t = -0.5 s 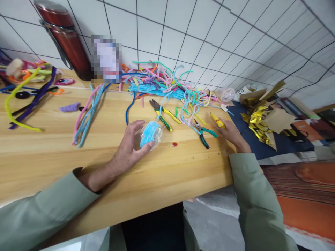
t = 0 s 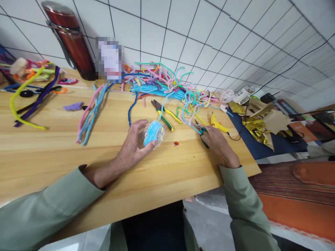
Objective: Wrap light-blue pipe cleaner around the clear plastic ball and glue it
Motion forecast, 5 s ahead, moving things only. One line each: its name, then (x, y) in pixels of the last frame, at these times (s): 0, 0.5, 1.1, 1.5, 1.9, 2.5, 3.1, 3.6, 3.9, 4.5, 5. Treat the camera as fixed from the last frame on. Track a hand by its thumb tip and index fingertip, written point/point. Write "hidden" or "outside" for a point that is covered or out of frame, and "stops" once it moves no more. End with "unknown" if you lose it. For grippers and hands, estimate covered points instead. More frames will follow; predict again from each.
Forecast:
teal-handled needle-nose pliers: (202, 132) (210, 127) (167, 150) (169, 148) (170, 148) (171, 148) (167, 149) (161, 147) (163, 146) (161, 147) (161, 148)
right hand: (202, 135)/(200, 128) (214, 127)/(211, 124) (170, 148)/(168, 145) (168, 152)/(164, 148) (167, 151)/(165, 149) (168, 150)/(166, 150) (174, 151)/(174, 154) (168, 148)/(170, 153) stops

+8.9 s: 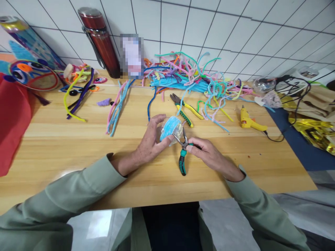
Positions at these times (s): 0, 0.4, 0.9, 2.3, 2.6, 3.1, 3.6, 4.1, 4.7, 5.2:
teal-handled needle-nose pliers: (185, 148) (185, 149) (186, 149) (185, 148) (187, 149) (212, 145) stops
right hand: (185, 147)/(185, 152) (185, 147)/(186, 152) (186, 148)/(187, 153) (185, 147)/(186, 152) (186, 148)/(186, 152) (212, 144)/(211, 147) (217, 137)/(214, 137) (228, 133)/(224, 133) (232, 132)/(228, 134) (234, 131)/(231, 134)

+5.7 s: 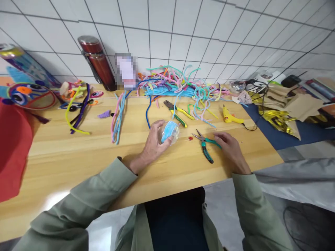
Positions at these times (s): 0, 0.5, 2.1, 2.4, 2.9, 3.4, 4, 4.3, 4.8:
teal-handled needle-nose pliers: (205, 142) (205, 140) (203, 143) (204, 140) (213, 139) (199, 119) (190, 128) stops
right hand: (215, 137)/(213, 135) (209, 141)/(208, 138) (209, 148)/(205, 142) (213, 143)/(209, 139) (240, 128)/(223, 132) (209, 112)/(202, 115) (193, 123)/(187, 125) stops

